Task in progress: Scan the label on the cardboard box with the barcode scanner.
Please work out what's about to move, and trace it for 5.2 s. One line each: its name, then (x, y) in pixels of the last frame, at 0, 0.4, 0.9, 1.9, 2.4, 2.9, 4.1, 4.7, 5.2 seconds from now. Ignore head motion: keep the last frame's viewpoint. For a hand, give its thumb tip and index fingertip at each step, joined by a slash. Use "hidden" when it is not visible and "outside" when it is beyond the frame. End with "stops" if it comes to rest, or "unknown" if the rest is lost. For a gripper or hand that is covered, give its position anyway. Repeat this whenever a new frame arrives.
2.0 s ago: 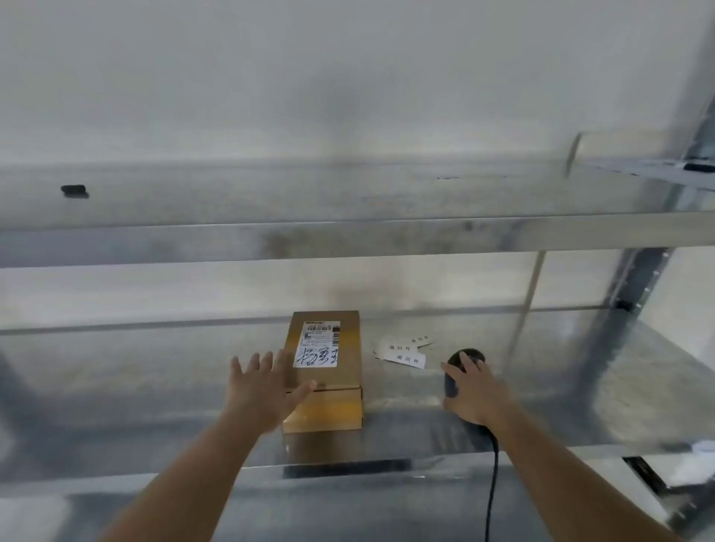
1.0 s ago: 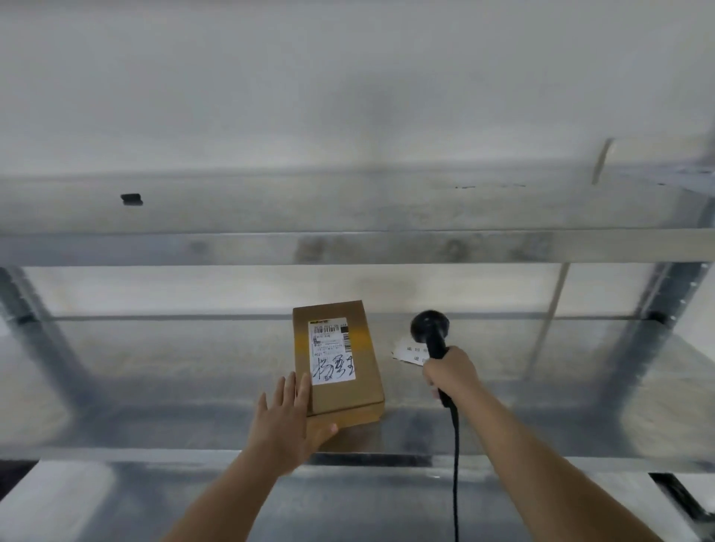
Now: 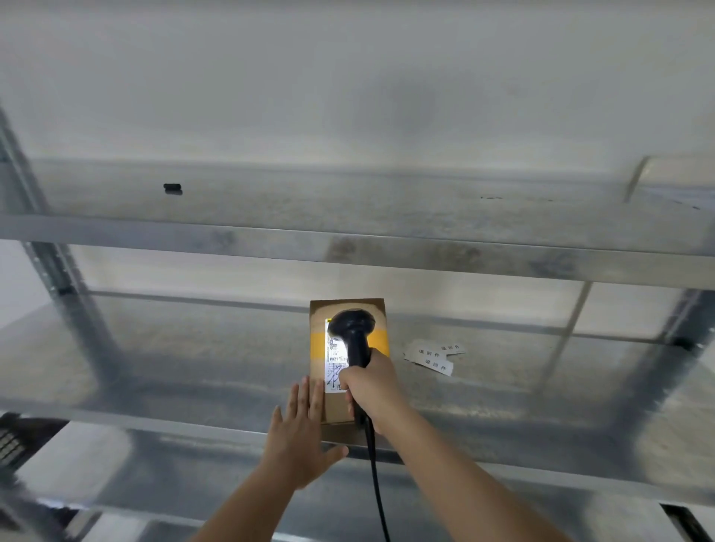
black barcode scanner: (357, 351) (357, 352) (357, 353) (355, 357) (355, 355) (357, 356) (355, 355) (374, 353) (373, 345)
right hand: (340, 380)/(346, 363) (337, 376)/(346, 360) (339, 380)/(343, 368) (337, 384)/(342, 370) (338, 384)/(343, 369) (339, 385)/(344, 368) (334, 381)/(342, 367) (353, 386)/(354, 374) (357, 379)/(355, 368)

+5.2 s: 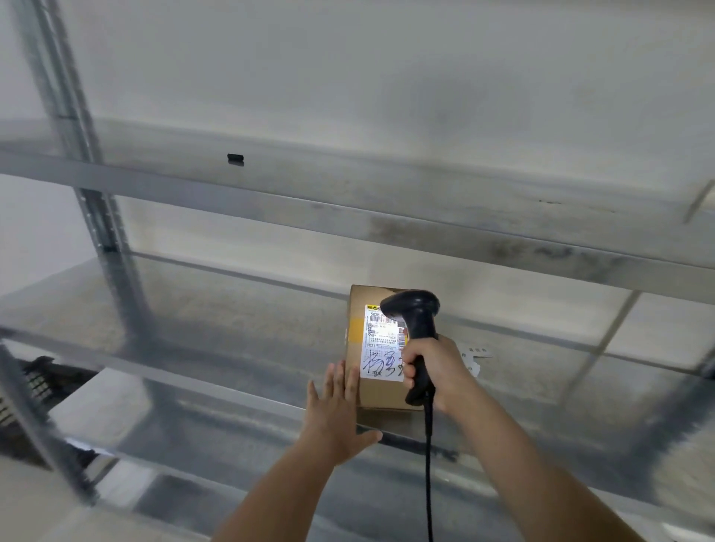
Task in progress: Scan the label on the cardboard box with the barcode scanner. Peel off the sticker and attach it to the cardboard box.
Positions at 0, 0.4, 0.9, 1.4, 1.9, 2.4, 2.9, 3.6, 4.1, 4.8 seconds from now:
cardboard box with shipping label: (383, 348) (387, 347) (389, 349) (389, 349) (391, 350) (390, 353) (390, 361) stops
black barcode scanner: (421, 332) (422, 325) (447, 363) (484, 405) (504, 413) (529, 415) (529, 414) (534, 418) stops
white sticker with printed characters: (470, 367) (470, 367) (470, 367) (470, 367) (470, 367) (470, 367) (470, 367) (470, 367) (470, 367) (448, 383)
left hand: (383, 428)/(353, 361) (381, 425)/(353, 357) (376, 429)/(354, 358) (372, 419)/(355, 349) (377, 390)/(365, 336) (377, 381)/(368, 336) (383, 374)/(369, 337) (388, 353)/(375, 337) (387, 353)/(370, 351) (388, 357)/(370, 347)
right hand: (401, 363)/(401, 352) (397, 352)/(393, 340) (416, 381)/(416, 375) (461, 422)/(459, 416) (487, 426)/(486, 424) (522, 422)/(529, 421) (522, 424)/(531, 423) (449, 364)/(452, 347) (467, 372)/(458, 368) (452, 382)/(454, 383)

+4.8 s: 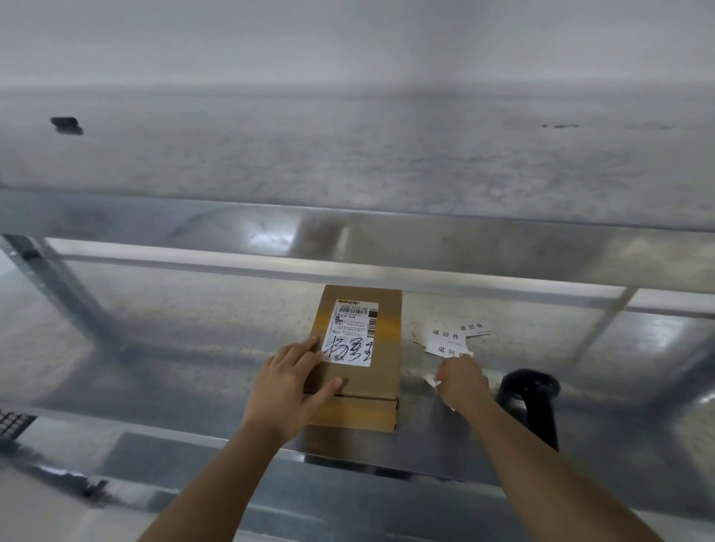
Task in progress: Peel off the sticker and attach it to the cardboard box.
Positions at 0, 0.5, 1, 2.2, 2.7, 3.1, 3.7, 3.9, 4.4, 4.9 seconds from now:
white sticker with printed characters: (433, 382) (366, 301) (155, 349) (68, 394) (118, 374) (109, 377) (100, 390) (70, 397) (81, 397) (253, 357)
left hand: (342, 380)/(325, 359) (326, 318)/(326, 311) (251, 311)/(265, 318) (231, 334)/(234, 352) (248, 325)/(254, 343) (247, 334)/(253, 344) (251, 338)/(252, 361) (245, 330)/(249, 359) (247, 335)/(253, 356) (242, 326)/(248, 347)
right hand: (439, 379)/(443, 377) (392, 314)/(379, 284) (277, 318)/(231, 299) (237, 334)/(229, 334) (256, 331)/(256, 327) (248, 335)/(250, 328) (255, 350)/(244, 334) (246, 348)/(225, 337) (249, 342)/(225, 345) (364, 333)/(354, 325)

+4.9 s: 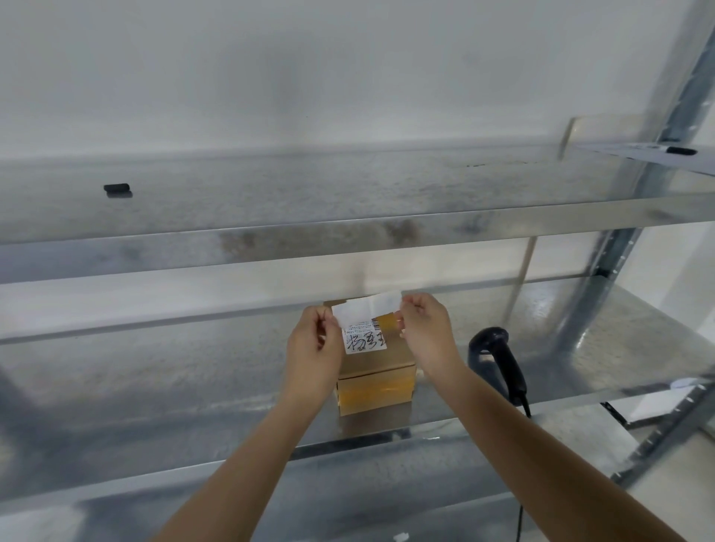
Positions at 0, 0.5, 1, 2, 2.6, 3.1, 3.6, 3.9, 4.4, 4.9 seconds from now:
cardboard box with shipping label: (372, 360) (372, 360) (372, 360) (372, 360) (372, 360) (372, 360) (372, 360) (373, 350) (370, 333) (372, 338)
white sticker with printed characters: (384, 304) (409, 311) (376, 318) (363, 308) (343, 318) (362, 300) (365, 293) (363, 286) (361, 294) (366, 307)
blank white sticker backing paper: (350, 312) (362, 243) (325, 205) (313, 204) stops
left hand: (330, 312)/(339, 325) (348, 258)/(353, 256) (310, 193)/(299, 191) (366, 333)/(376, 334) (324, 331)/(328, 337) (354, 324)/(338, 299) (353, 318)/(314, 315) (344, 316)/(343, 319) (365, 309)/(328, 278) (353, 314)/(347, 291)
right hand: (404, 304)/(395, 301) (436, 316)/(429, 309) (404, 318)/(396, 315) (373, 327)/(378, 338) (369, 316)/(375, 308) (380, 306)/(380, 305) (377, 307)/(378, 300) (371, 304)/(371, 299) (379, 303)/(376, 298) (380, 309)/(378, 312)

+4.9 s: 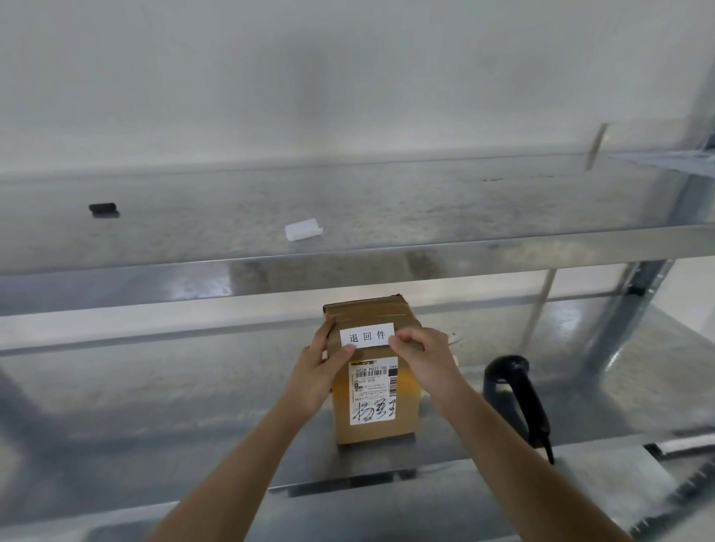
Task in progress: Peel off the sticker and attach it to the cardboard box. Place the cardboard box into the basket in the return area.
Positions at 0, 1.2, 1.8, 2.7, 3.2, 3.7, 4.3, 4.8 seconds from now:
cardboard box with shipping label: (373, 371) (377, 365) (375, 362) (370, 351) (365, 334) (360, 352) (282, 419) outside
white sticker with printed characters: (368, 336) (369, 333) (370, 330) (360, 299) (355, 298) (350, 297) (252, 342) outside
left hand: (353, 345)/(346, 319) (349, 335)/(342, 312) (348, 334)/(340, 312) (361, 352)/(334, 313) (365, 389)/(338, 337) (354, 418)/(330, 368) (276, 497)/(232, 450) outside
right hand: (382, 339)/(382, 341) (385, 333)/(389, 340) (387, 328)/(394, 340) (379, 363)/(406, 317) (369, 396)/(391, 317) (366, 420)/(381, 347) (327, 498)/(325, 405) outside

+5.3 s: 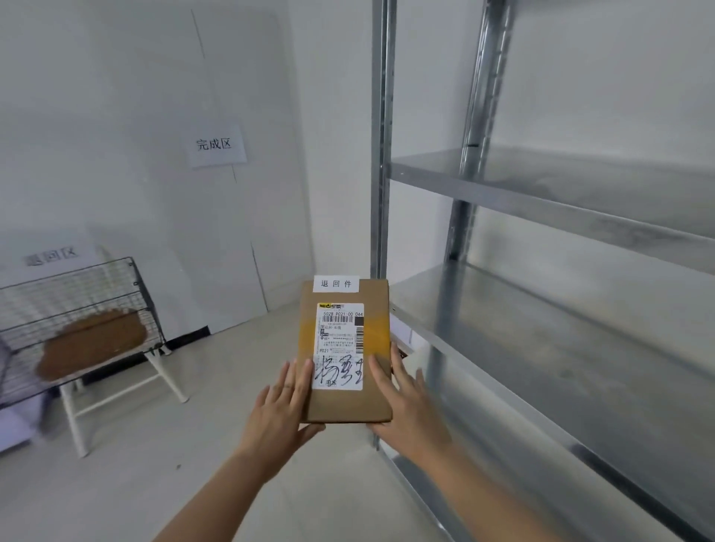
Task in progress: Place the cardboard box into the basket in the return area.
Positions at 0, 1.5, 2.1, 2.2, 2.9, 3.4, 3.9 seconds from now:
cardboard box with shipping label: (345, 350) (339, 208) (347, 212) (346, 221) (350, 301) (347, 332) (348, 343)
white sticker with printed characters: (336, 284) (347, 183) (360, 192) (360, 201) (361, 284) (356, 317) (357, 330)
left hand: (325, 422)/(308, 359) (322, 225)/(325, 212) (327, 224)/(339, 215) (327, 237)/(340, 224) (331, 311)/(343, 299) (328, 336)/(339, 328) (335, 347)/(345, 340)
right hand: (358, 422)/(370, 350) (331, 234)/(343, 203) (336, 233)/(346, 210) (334, 239)/(345, 217) (342, 319)/(354, 304) (342, 352)/(355, 337) (336, 353)/(357, 348)

